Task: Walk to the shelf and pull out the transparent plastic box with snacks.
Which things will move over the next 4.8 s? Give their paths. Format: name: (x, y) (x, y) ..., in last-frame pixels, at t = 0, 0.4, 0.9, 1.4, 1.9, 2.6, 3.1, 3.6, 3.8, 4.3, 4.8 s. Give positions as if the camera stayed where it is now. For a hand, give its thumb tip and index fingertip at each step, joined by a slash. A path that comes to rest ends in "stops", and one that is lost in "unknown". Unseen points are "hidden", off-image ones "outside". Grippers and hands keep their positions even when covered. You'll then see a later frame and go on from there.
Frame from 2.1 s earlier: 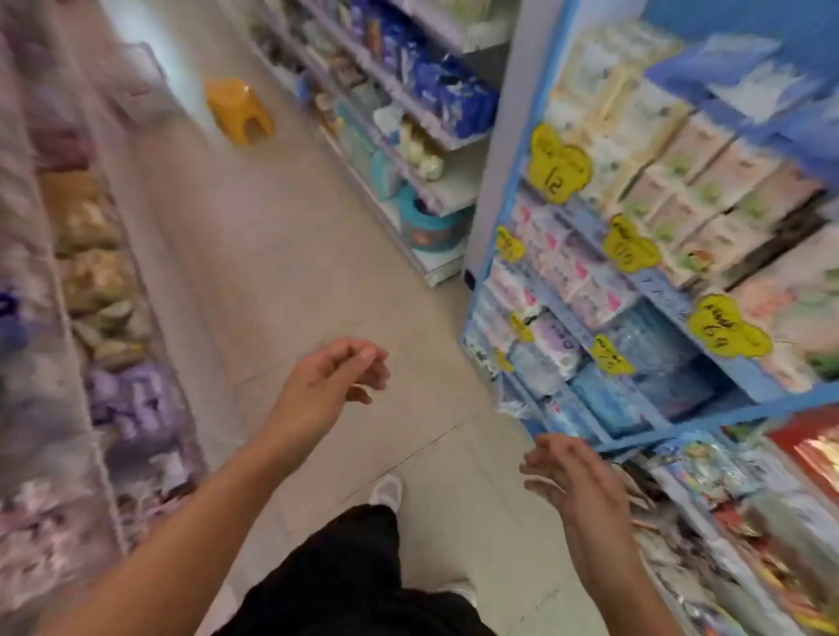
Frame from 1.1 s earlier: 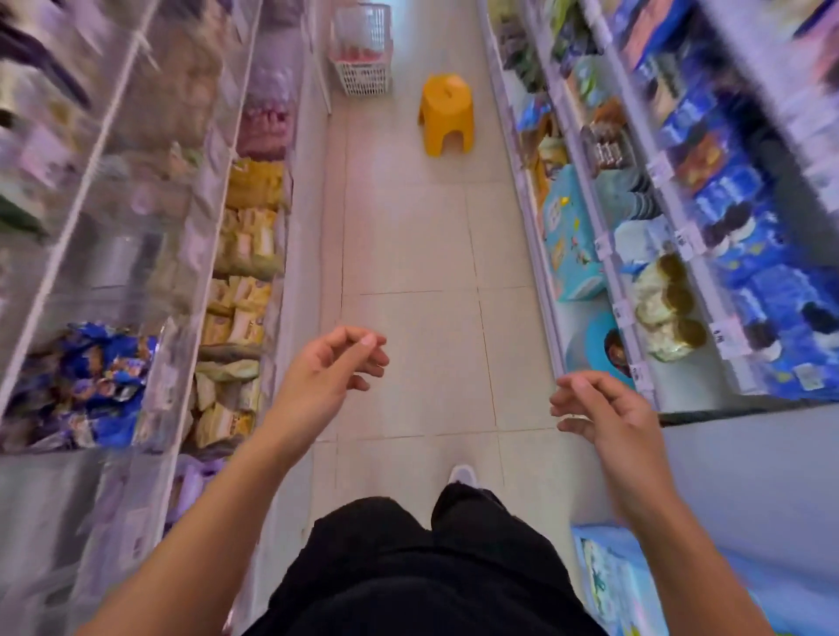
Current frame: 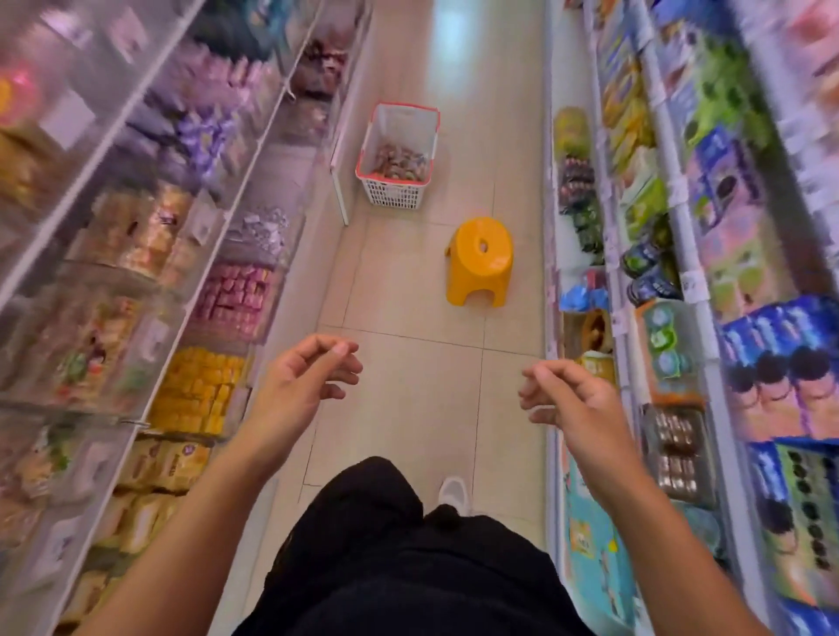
white shopping basket with orange handles: (397, 156) (397, 156) (397, 156) (397, 156) (397, 156) (404, 151) (394, 235) (375, 240) stops
left hand: (340, 345)/(356, 348) (294, 169)/(304, 167) (396, 42)/(404, 45) (301, 34)/(308, 27) (317, 52)/(324, 51) (363, 195)/(370, 198) (358, 263)/(362, 265) (336, 276)/(341, 277) (329, 276)/(335, 278) (328, 192)/(328, 200) (312, 184)/(299, 180)
right hand: (537, 370)/(521, 376) (471, 167)/(461, 173) (509, 71)/(500, 70) (392, 3)/(389, 6) (369, 40)/(368, 38) (374, 179)/(373, 186) (367, 201)/(366, 202) (367, 179)/(371, 181) (362, 179)/(364, 181) (341, 161)/(338, 156) (317, 157)/(310, 159)

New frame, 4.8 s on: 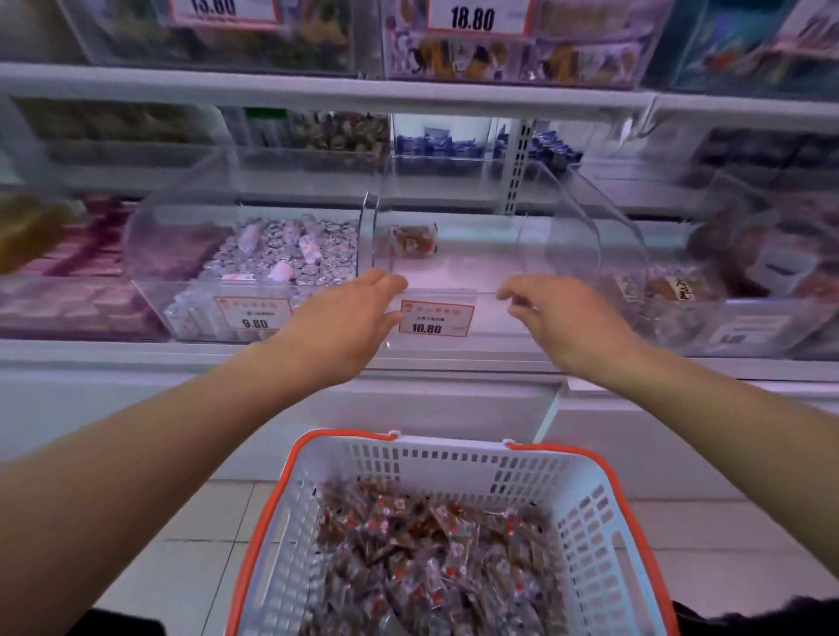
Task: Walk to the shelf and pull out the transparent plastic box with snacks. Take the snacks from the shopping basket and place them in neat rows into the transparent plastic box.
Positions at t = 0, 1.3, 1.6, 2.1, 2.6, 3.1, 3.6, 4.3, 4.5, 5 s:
transparent plastic box with 10.80 label: (478, 260) (488, 292) stops
bunch of wrapped brown snacks: hidden hidden hidden hidden (432, 623) (447, 543) (451, 528) (447, 490) (453, 495) (427, 503)
left hand: (403, 309)/(404, 280) (368, 622)/(352, 600) outside/(324, 604) outside/(336, 629) (390, 589)/(388, 615) (438, 502)/(467, 534) (437, 503)/(457, 520) (444, 481)/(453, 476) (469, 494)/(474, 486) (452, 499)/(458, 496)
right hand: (514, 306)/(501, 295) outside/(504, 601) (469, 628)/(522, 562) (484, 579)/(495, 571) (468, 633)/(482, 603) (449, 558)/(450, 549) (465, 516)/(458, 518) (470, 476)/(474, 471) (470, 483)/(475, 464) (453, 503)/(437, 482)

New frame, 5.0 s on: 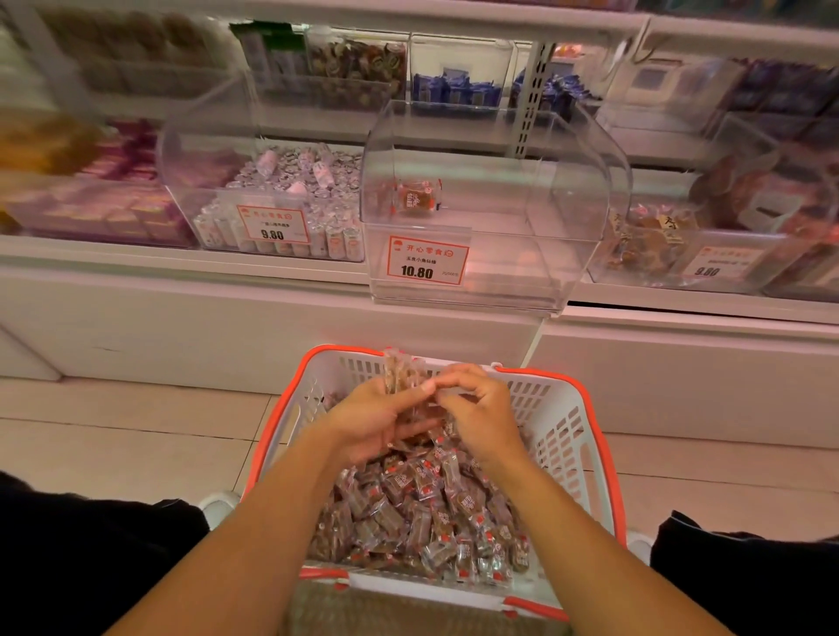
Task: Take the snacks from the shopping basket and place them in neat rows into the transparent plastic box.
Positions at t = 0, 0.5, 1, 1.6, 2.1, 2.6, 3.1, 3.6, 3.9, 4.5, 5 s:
bunch of wrapped brown snacks: (414, 388) (404, 341) (433, 176) (413, 200) stops
left hand: (435, 386)/(441, 387) (430, 351)/(409, 351) (387, 190)/(352, 223) (360, 199)/(351, 221) (341, 209)/(318, 222) (363, 558)/(349, 544) (367, 490)/(350, 494) (368, 515)/(365, 519) (345, 519)/(342, 523) (392, 560)/(368, 531) (371, 568)/(340, 555)
right hand: (437, 394)/(424, 375) (398, 374)/(392, 329) (434, 191)/(448, 186) (414, 216)/(435, 189) (416, 124)/(424, 113) (441, 569)/(476, 502) (440, 518)/(464, 486) (425, 460)/(418, 485) (434, 522)/(434, 524) (442, 508)/(444, 508) (430, 550)/(431, 554)

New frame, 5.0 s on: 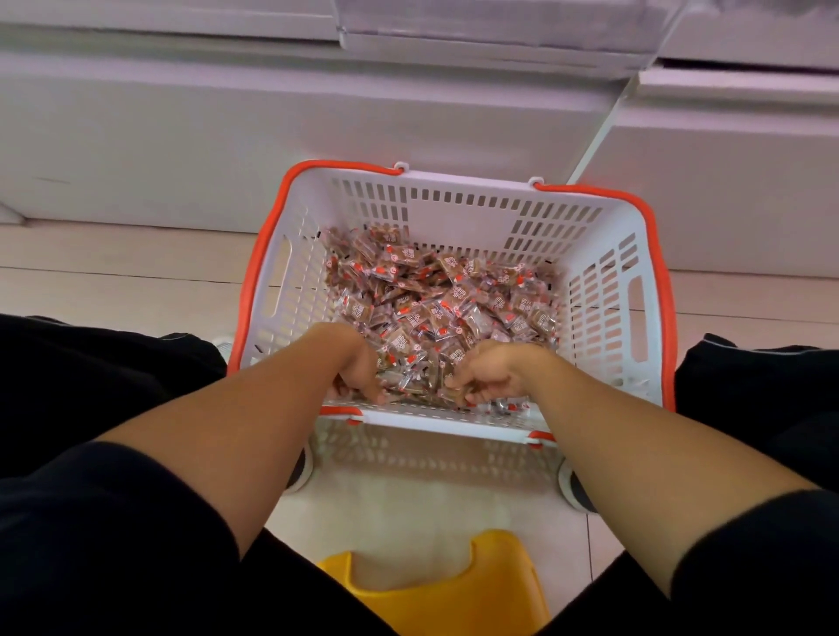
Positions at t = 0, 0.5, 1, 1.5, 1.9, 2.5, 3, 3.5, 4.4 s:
bunch of wrapped brown snacks: hidden (444, 374) (447, 387) (433, 337) (442, 249) (404, 110) (426, 83) outside outside
left hand: (387, 402)/(355, 390) (414, 382)/(378, 389) (444, 407)/(415, 387) (413, 332)/(420, 344) (438, 225)/(468, 249) (443, 56)/(465, 103) (457, 74)/(451, 49) outside outside
right hand: (449, 386)/(449, 389) (453, 380)/(459, 364) (452, 388)/(456, 383) (453, 331)/(451, 331) (452, 247)/(442, 204) (431, 119)/(408, 5) (417, 133)/(405, 27) outside outside

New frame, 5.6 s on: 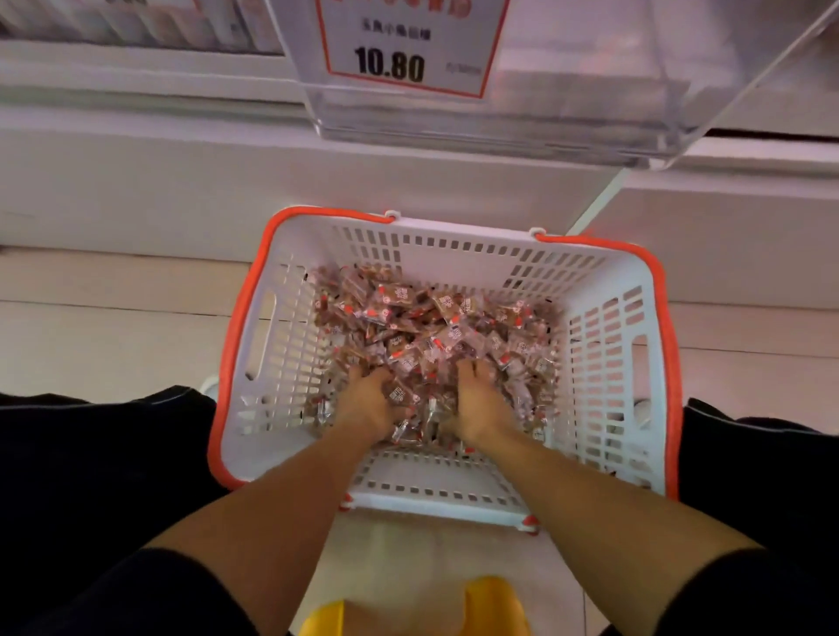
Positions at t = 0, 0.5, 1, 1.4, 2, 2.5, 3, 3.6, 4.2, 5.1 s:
bunch of wrapped brown snacks: hidden (422, 386) (436, 345) (517, 142) outside outside outside outside outside outside
left hand: (413, 413)/(395, 384) (401, 380)/(399, 379) (417, 348)/(412, 317) (425, 4)/(486, 10) unknown
right hand: (447, 426)/(457, 368) (454, 377)/(459, 361) (480, 384)/(468, 351) (611, 286)/(567, 216) (600, 71)/outside (579, 61)/outside outside outside outside (497, 467)/(527, 412)

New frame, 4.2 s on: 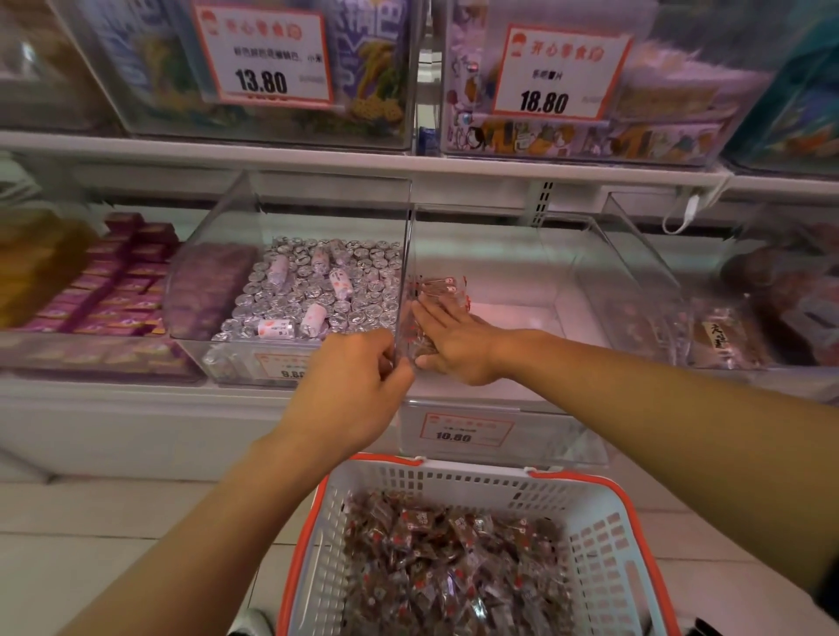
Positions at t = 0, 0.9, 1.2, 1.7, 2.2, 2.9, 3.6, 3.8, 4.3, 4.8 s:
bunch of wrapped brown snacks: (422, 337) (436, 350) stops
bunch of wrapped brown snacks: hidden hidden hidden outside outside (512, 518) (507, 477) (504, 484) (520, 493) (438, 365)
left hand: (406, 354)/(392, 372) outside/(361, 633) outside/(362, 623) outside outside (500, 531)/(531, 512) (517, 508)/(537, 468) (523, 543)/(541, 480) (503, 543)/(512, 441) (406, 355)/(392, 372)
right hand: (413, 359)/(415, 299) outside outside/(532, 627) outside outside/(469, 631) (535, 544)/(519, 492) (522, 499)/(518, 423) (521, 508)/(515, 428) (533, 538)/(512, 481) (442, 382)/(450, 364)

